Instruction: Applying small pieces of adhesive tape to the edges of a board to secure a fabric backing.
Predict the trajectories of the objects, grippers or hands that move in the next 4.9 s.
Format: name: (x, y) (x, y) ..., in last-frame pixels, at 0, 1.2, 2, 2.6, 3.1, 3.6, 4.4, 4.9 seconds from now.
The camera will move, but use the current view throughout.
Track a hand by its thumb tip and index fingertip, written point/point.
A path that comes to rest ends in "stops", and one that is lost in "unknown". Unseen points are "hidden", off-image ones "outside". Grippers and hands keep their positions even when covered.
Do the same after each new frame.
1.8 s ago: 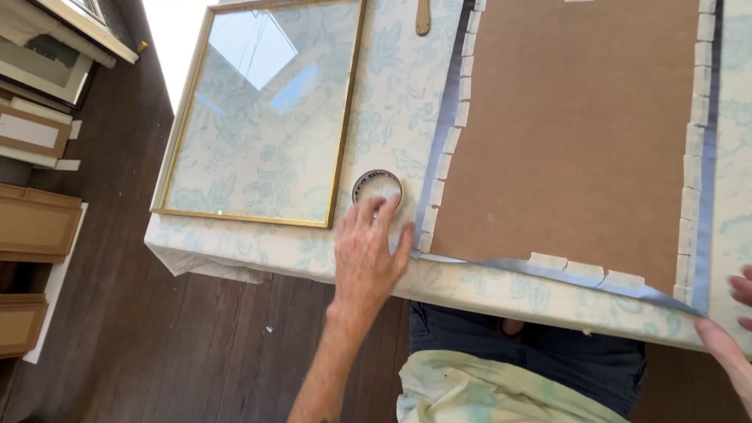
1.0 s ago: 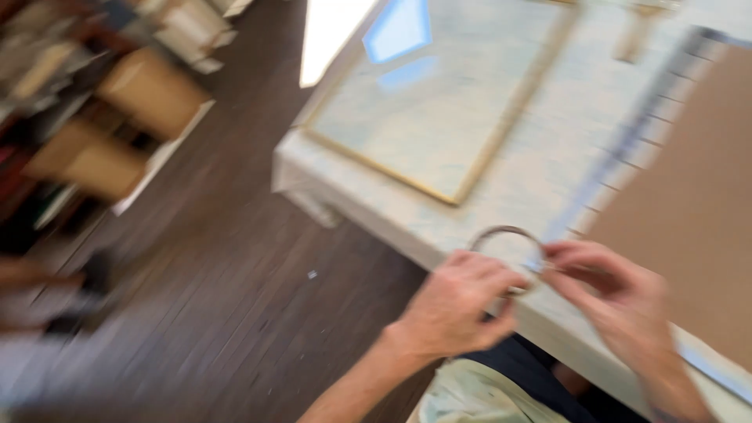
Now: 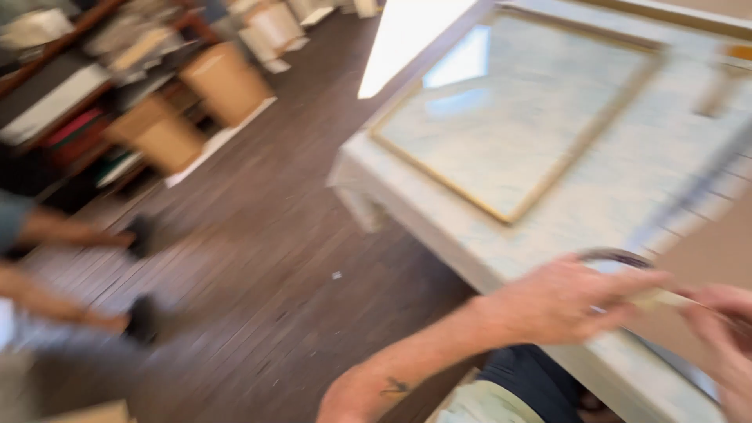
roll of masking tape: (616, 277) (709, 312) (592, 237) (586, 243) stops
left hand: (636, 313)/(670, 276) outside (629, 235)/(629, 237) (651, 284)/(666, 251) outside outside outside outside
right hand: (687, 307)/(694, 299) (743, 339)/outside (708, 332)/(728, 319) outside outside outside outside outside

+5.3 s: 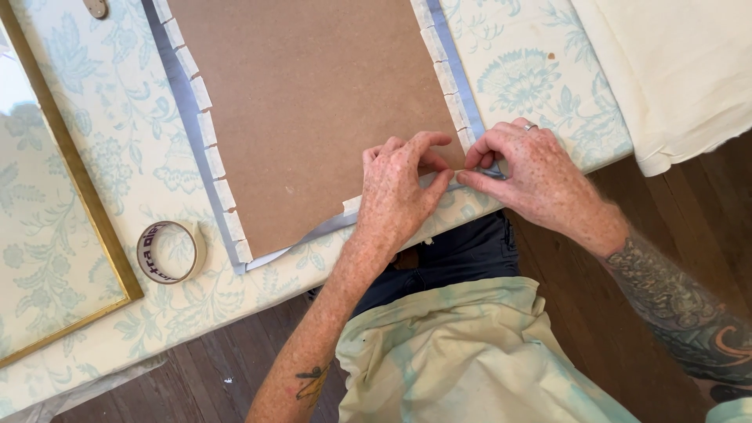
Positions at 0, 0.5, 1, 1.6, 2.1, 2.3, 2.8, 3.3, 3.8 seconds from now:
left hand: (447, 176)/(449, 146) (455, 178)/(454, 160) (452, 180)/(450, 177) (451, 175)/(445, 176) (449, 173)/(442, 177) (430, 170)/(446, 177) (452, 176)/(439, 168) (443, 174)/(438, 170) (432, 160)/(446, 162)
right hand: (459, 180)/(474, 170) (458, 181)/(473, 171) (466, 180)/(467, 172) (463, 182)/(458, 156) (463, 180)/(479, 162) stops

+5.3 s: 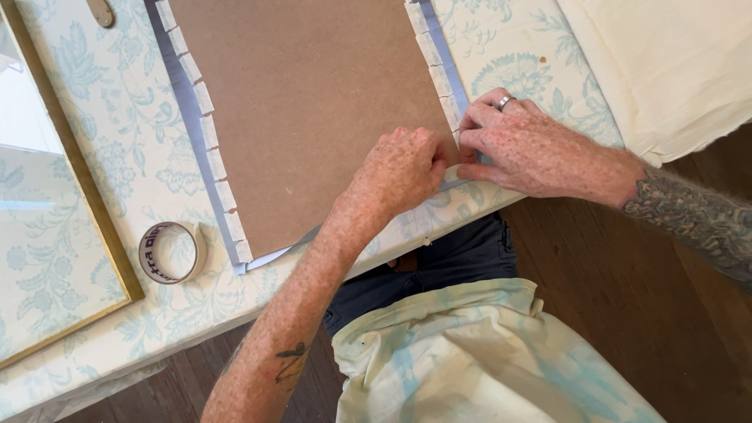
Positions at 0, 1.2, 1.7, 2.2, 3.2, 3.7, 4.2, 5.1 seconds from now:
left hand: (441, 163)/(440, 169) (457, 170)/(437, 170) (448, 169)/(446, 167) (446, 174)/(446, 173) (443, 183)/(424, 165) (440, 179)/(424, 173) (422, 182)/(429, 172) (318, 251)/(277, 210)
right hand: (459, 176)/(481, 162) (454, 182)/(473, 164) (456, 180)/(473, 168) (455, 180)/(480, 170) (458, 186)/(479, 163) (465, 180)/(479, 148) (509, 153)/(494, 138) (482, 197)/(456, 175)

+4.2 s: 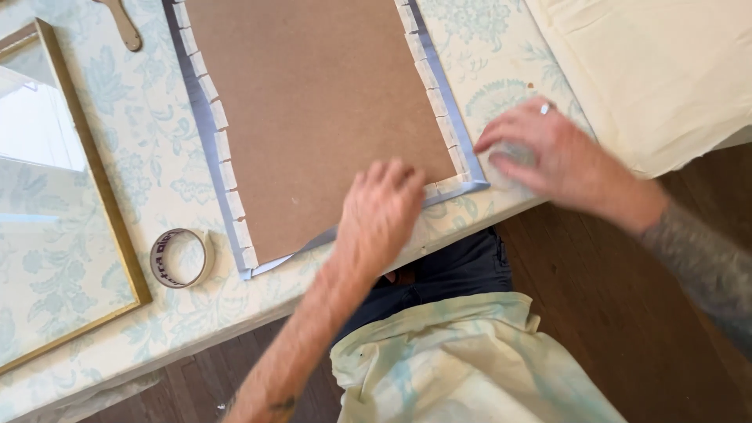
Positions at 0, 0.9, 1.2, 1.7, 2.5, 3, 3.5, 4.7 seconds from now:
roll of masking tape: (181, 257) (181, 257) (181, 257) (208, 264) (190, 286) (345, 212) (437, 158) (181, 255)
small piece of masking tape: hidden hidden hidden hidden (249, 263) (420, 211) (482, 174) (474, 267)
left hand: (414, 191)/(421, 181) (315, 253)/(278, 213) (219, 278)/(198, 247) (234, 291)/(227, 266) (239, 283)/(243, 261) (395, 229)/(398, 220) (460, 183)/(463, 180) (209, 249)/(193, 220)
right hand: (493, 164)/(480, 151) (470, 205)/(444, 184) (468, 209)/(441, 172) (239, 279)/(212, 228) (255, 271)/(246, 238) (432, 213)/(436, 191) (495, 182)/(498, 152) (474, 282)/(465, 246)

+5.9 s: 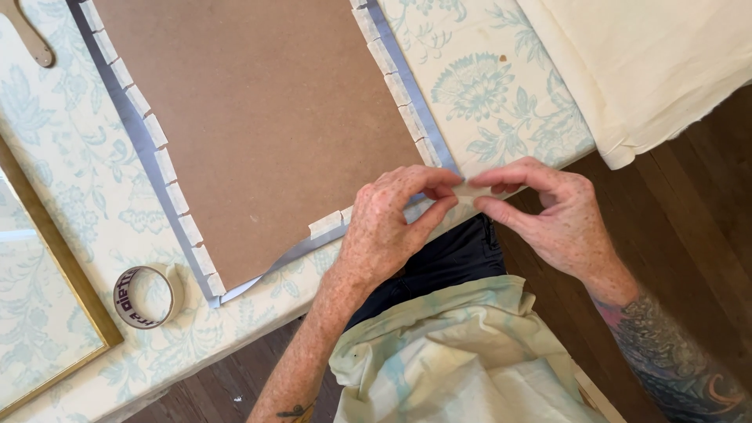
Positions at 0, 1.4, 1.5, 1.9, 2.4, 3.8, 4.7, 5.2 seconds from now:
small piece of masking tape: (468, 192) (445, 191) (446, 192) (457, 196) (452, 187) (445, 181) stops
left hand: (453, 200)/(458, 185) (431, 201)/(438, 181) (434, 202)/(441, 183) (446, 200)/(444, 176) (436, 183)/(436, 166) (442, 176)/(438, 150) (426, 185)/(442, 154) (446, 192)/(442, 170)
right hand: (475, 203)/(475, 182) (454, 188)/(451, 177) (454, 186)/(452, 176) (461, 215)/(465, 190) (468, 189)/(469, 183) (455, 179)/(460, 175) (451, 191)/(456, 166) (448, 185)/(457, 173)

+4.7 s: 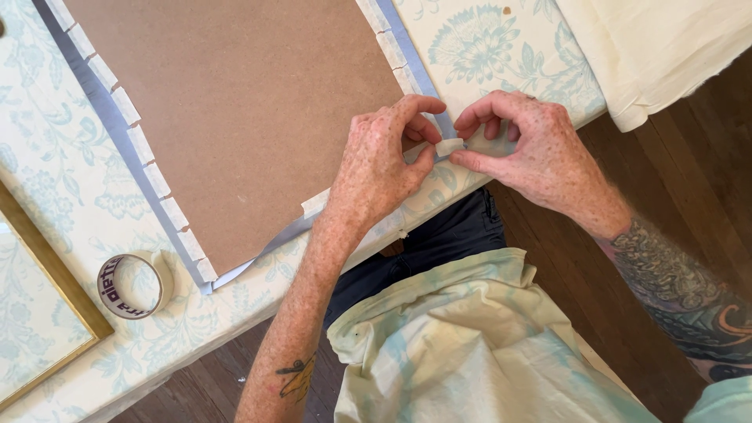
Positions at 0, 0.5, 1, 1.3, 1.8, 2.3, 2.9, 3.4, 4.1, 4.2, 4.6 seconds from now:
left hand: (427, 155)/(444, 119) (448, 162)/(443, 138) (425, 152)/(439, 148) (443, 152)/(438, 151) (423, 148)/(443, 145) (439, 146)/(430, 153) (433, 142)/(426, 150) stops
right hand: (454, 160)/(459, 133) (450, 154)/(461, 140) (455, 155)/(470, 147) (462, 152)/(469, 145) (455, 156)/(463, 145) (451, 151)/(459, 143) (451, 147)/(460, 140) (444, 148)/(457, 136) (441, 153)/(462, 140) (446, 149)/(459, 139) (442, 146)/(443, 132)

